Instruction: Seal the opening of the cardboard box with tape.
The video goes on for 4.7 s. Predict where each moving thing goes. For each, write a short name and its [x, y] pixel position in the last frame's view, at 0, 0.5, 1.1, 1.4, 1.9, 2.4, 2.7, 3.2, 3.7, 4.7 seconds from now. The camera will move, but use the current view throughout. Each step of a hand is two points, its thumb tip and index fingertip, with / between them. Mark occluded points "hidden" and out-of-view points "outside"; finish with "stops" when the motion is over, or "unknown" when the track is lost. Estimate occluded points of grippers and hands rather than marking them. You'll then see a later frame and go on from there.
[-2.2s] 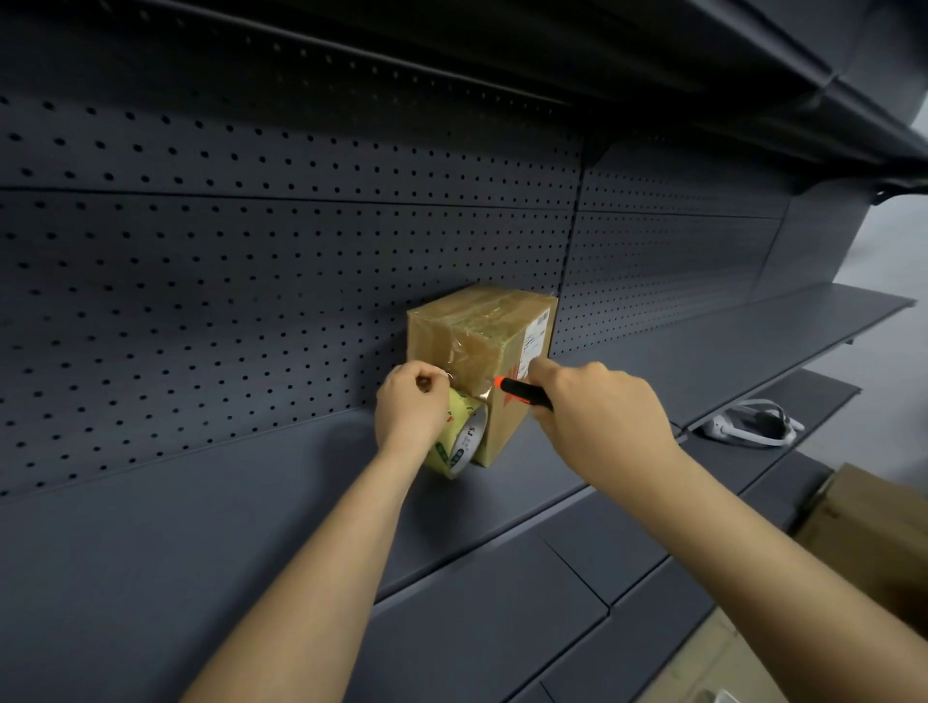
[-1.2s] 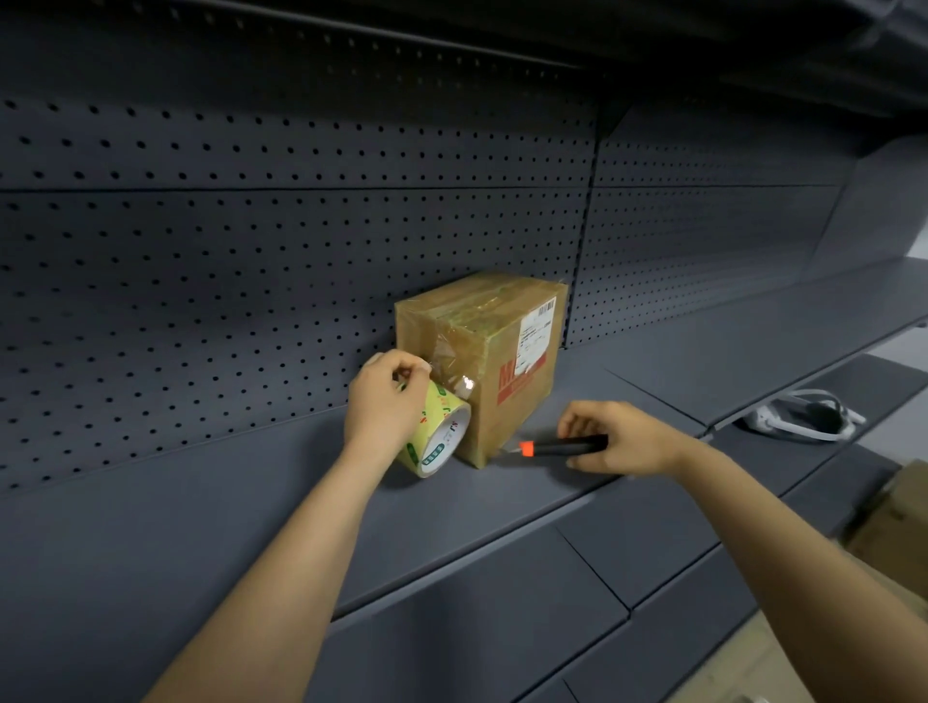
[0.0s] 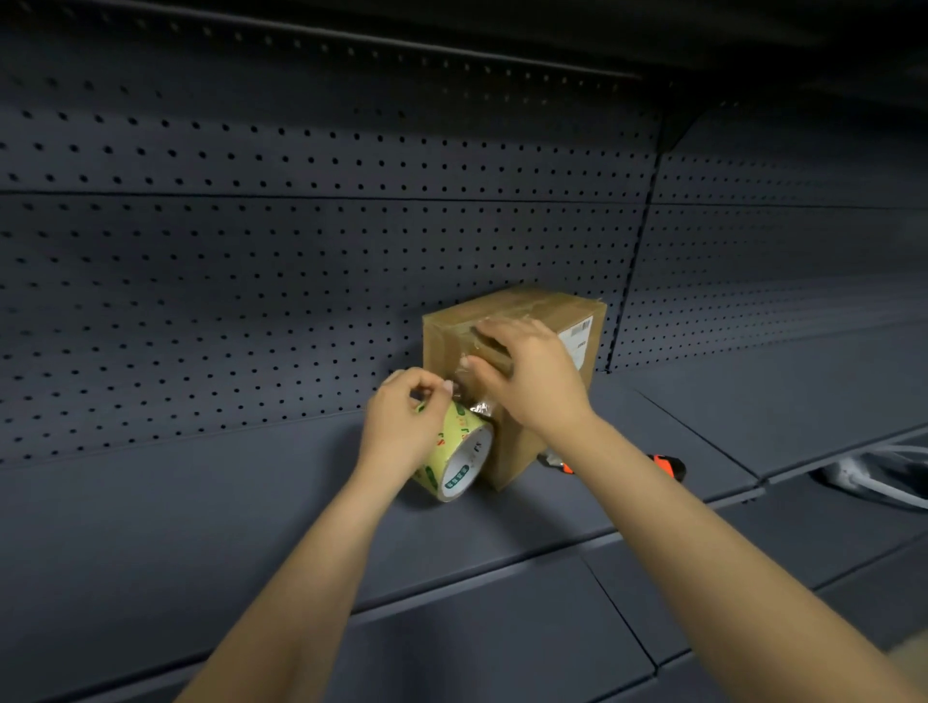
yellow-green roll of clear tape: [454, 452] [414, 475] [409, 440] [411, 444] [426, 469] [442, 472] [468, 470] [553, 451] [586, 481] [543, 476]
left hand: [446, 382]/[449, 393] [415, 401]/[417, 413] [405, 369]/[407, 380] [415, 378]/[419, 386] [426, 406]/[430, 413] [441, 411]/[449, 417] [486, 458]/[478, 418] [570, 446]/[533, 377] [600, 453]/[559, 397] [551, 448]/[534, 472]
right hand: [467, 360]/[480, 327] [468, 361]/[484, 326] [463, 356]/[466, 331] [430, 397]/[433, 393] [474, 439]/[465, 438] [483, 439]/[481, 449] [517, 429]/[512, 437] [584, 421]/[579, 427] [590, 439]/[602, 396] [541, 413]/[537, 410]

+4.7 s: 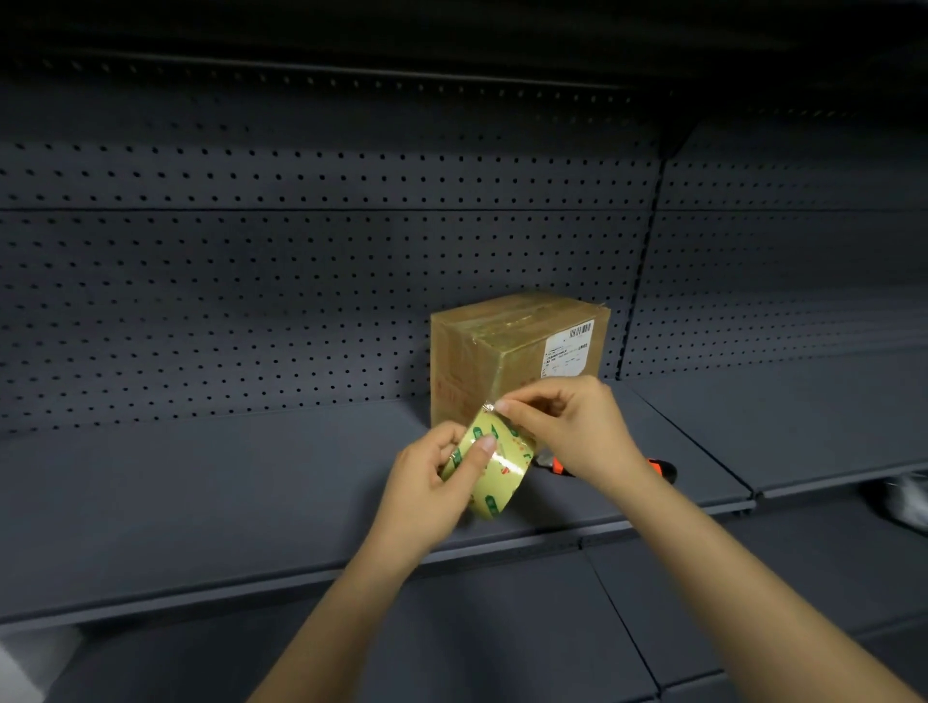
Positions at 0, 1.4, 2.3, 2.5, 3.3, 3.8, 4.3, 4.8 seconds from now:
yellow-green roll of clear tape: [492, 461] [521, 469] [545, 446] [550, 432] [540, 423] [554, 415] [554, 411] [534, 419]
left hand: [497, 434]/[487, 457] [528, 437]/[521, 447] [542, 400]/[535, 419] [552, 383]/[542, 408] [552, 381]/[537, 399] [566, 375]/[550, 388] [566, 373]/[549, 389] [540, 381]/[532, 390]
right hand: [499, 404]/[496, 401] [566, 351]/[562, 364] [532, 322]/[529, 319] [515, 307]/[509, 303] [481, 312]/[476, 307] [490, 300]/[484, 297] [481, 314]/[474, 313] [469, 333]/[461, 327]

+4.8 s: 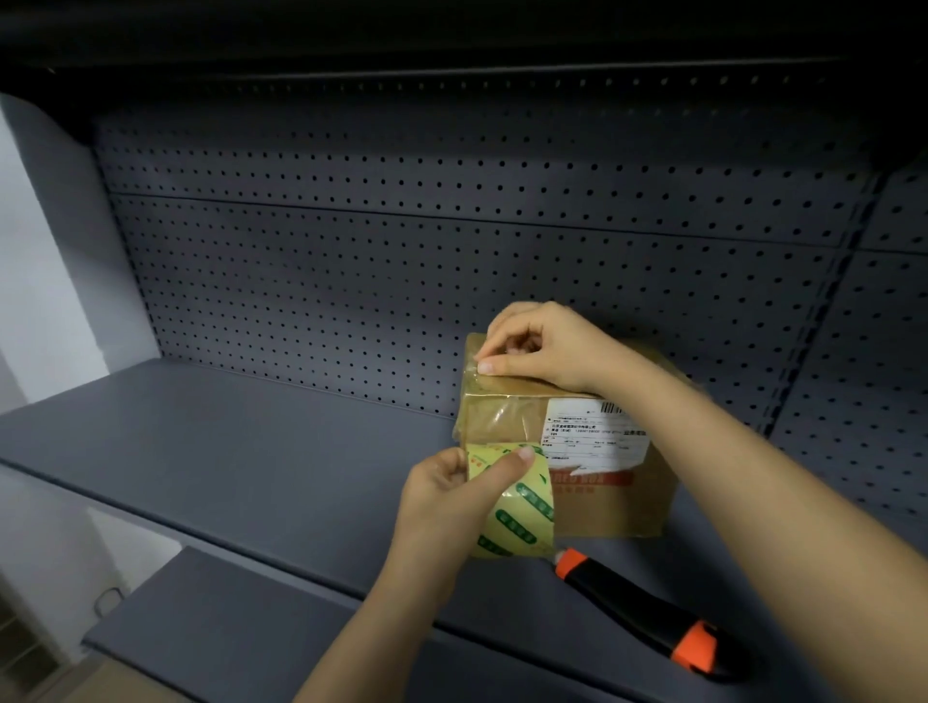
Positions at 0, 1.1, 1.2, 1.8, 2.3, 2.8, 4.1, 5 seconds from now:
brown cardboard box: [577, 435] [573, 431] [571, 433] [567, 430] [564, 428] [561, 420] stops
yellow-green roll of clear tape: [510, 500] [481, 491] [477, 513] [479, 521] [479, 516] [477, 507] [460, 494] [460, 492]
black and orange utility knife: [641, 612] [641, 612] [641, 612] [641, 612] [641, 612] [641, 612] [603, 585] [465, 442]
left hand: [530, 454]/[528, 462] [481, 433]/[484, 487] [482, 446]/[488, 496] [488, 477]/[496, 500] [488, 473]/[491, 501] [474, 466]/[482, 491] [465, 438]/[455, 437] [442, 426]/[450, 431]
right hand: [478, 370]/[476, 361] [467, 390]/[464, 367] [468, 395]/[467, 373] [481, 392]/[468, 361] [475, 392]/[466, 358] [501, 396]/[473, 347] [569, 584]/[587, 543] [474, 436]/[480, 404]

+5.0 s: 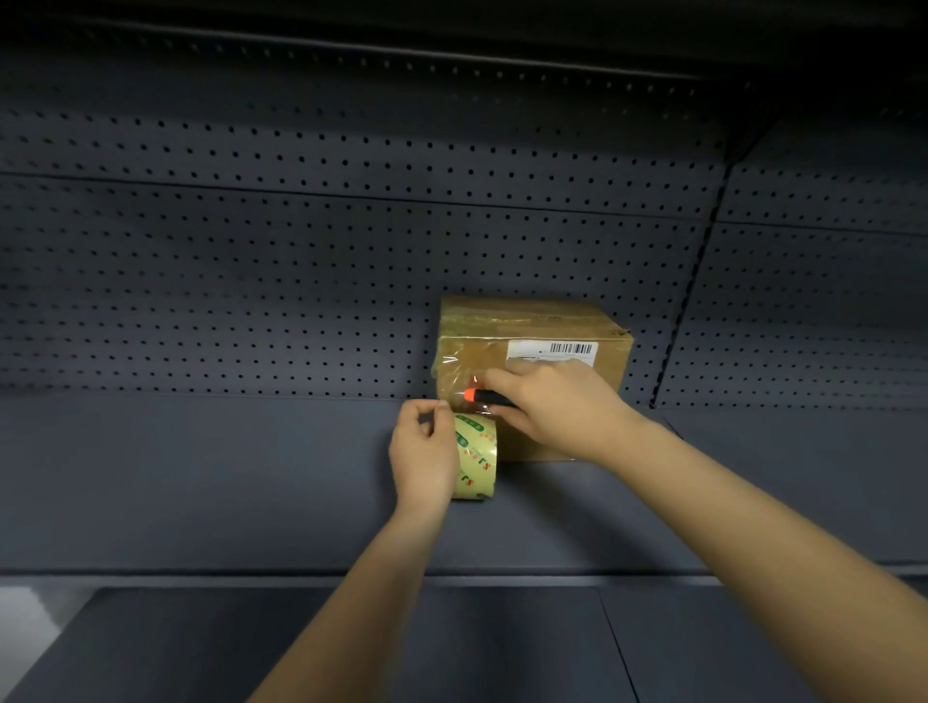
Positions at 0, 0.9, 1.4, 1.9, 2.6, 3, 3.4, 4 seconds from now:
yellow-green roll of clear tape: [465, 455] [440, 458] [455, 459] [448, 464] [440, 465] [441, 471] [443, 473] [436, 462]
black and orange utility knife: [502, 399] [547, 435] [535, 416] [544, 472] [558, 483] stops
left hand: [437, 400]/[444, 403] [412, 400]/[420, 404] [459, 405]/[440, 411] [452, 407]/[432, 414] [444, 410]/[425, 416] [447, 421]/[428, 422] [453, 427]/[433, 426] [445, 435]/[428, 418]
right hand: [483, 399]/[478, 371] [533, 438]/[540, 424] [527, 419]/[526, 400] [517, 483]/[532, 459] [485, 394]/[481, 322] [445, 413]/[444, 409] [441, 414]/[432, 407] [431, 411]/[432, 411]

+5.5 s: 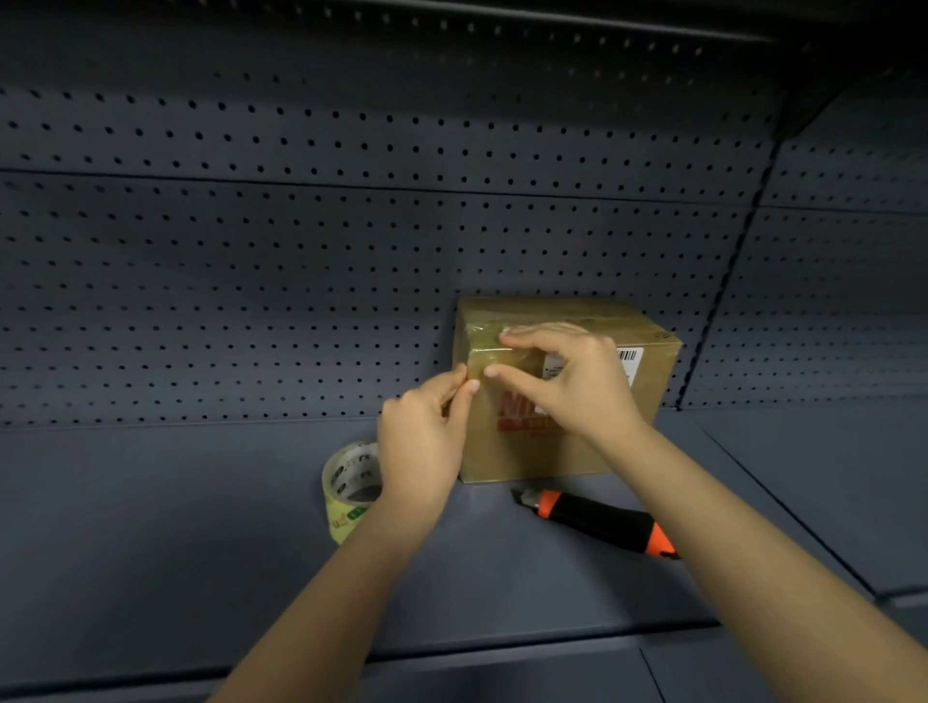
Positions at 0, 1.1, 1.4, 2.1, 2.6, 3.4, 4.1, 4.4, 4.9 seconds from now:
brown cardboard box: [563, 388] [575, 402] stops
yellow-green roll of clear tape: [358, 491] [358, 491] [358, 491] [358, 491] [358, 491] [377, 491] [401, 509] [421, 493] [438, 480]
left hand: [470, 380]/[455, 362] [535, 376]/[519, 355] [523, 381]/[523, 345] [524, 416]/[494, 372] [487, 426]/[484, 404] [402, 504]/[394, 485] [421, 505]/[390, 535] [446, 475]/[409, 505] [467, 444]/[422, 481]
right hand: [486, 374]/[498, 341] [539, 396]/[534, 351] [565, 379]/[546, 346] [572, 371]/[548, 347] [559, 376]/[541, 341] [409, 493]/[414, 467] [458, 462]/[460, 471] [488, 456]/[492, 465] [522, 437]/[530, 444]

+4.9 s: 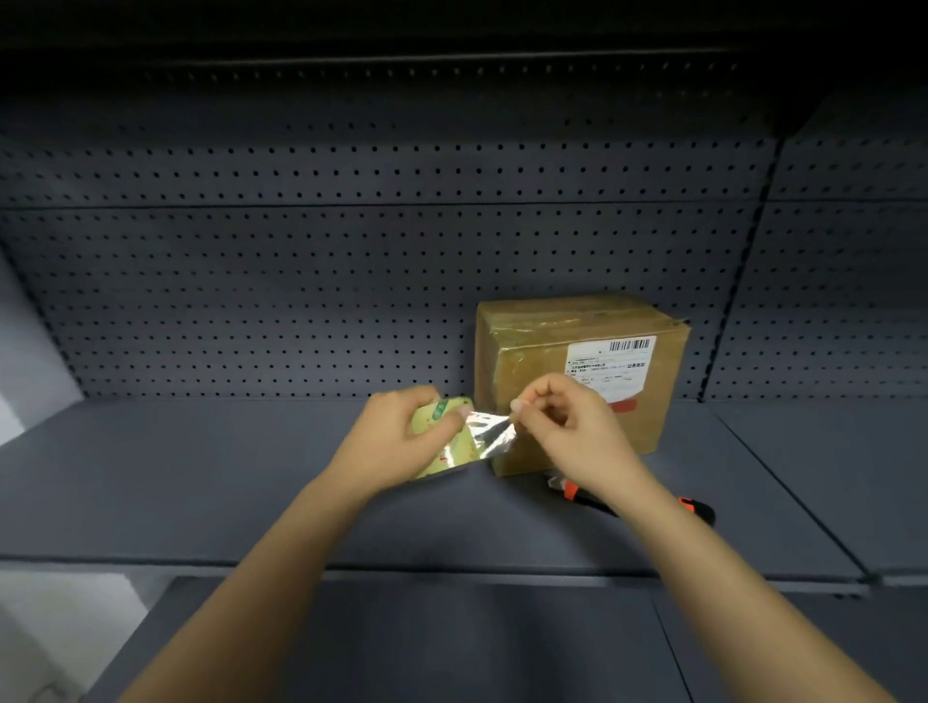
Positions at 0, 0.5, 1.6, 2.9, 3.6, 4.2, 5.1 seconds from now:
yellow-green roll of clear tape: [442, 436] [466, 387] [490, 362] [466, 362] [492, 359] [498, 362] [483, 360]
left hand: [464, 407]/[428, 435] [483, 376]/[476, 363] [504, 352]/[485, 346] [485, 368]/[474, 356] [518, 370]/[503, 356] [524, 358]/[506, 345] [511, 359]/[495, 354]
right hand: [512, 404]/[518, 409] [538, 376]/[546, 385] [559, 360]/[567, 367] [502, 345]/[515, 347] [534, 371]/[562, 362] [541, 369]/[568, 362] [549, 364]/[545, 354]

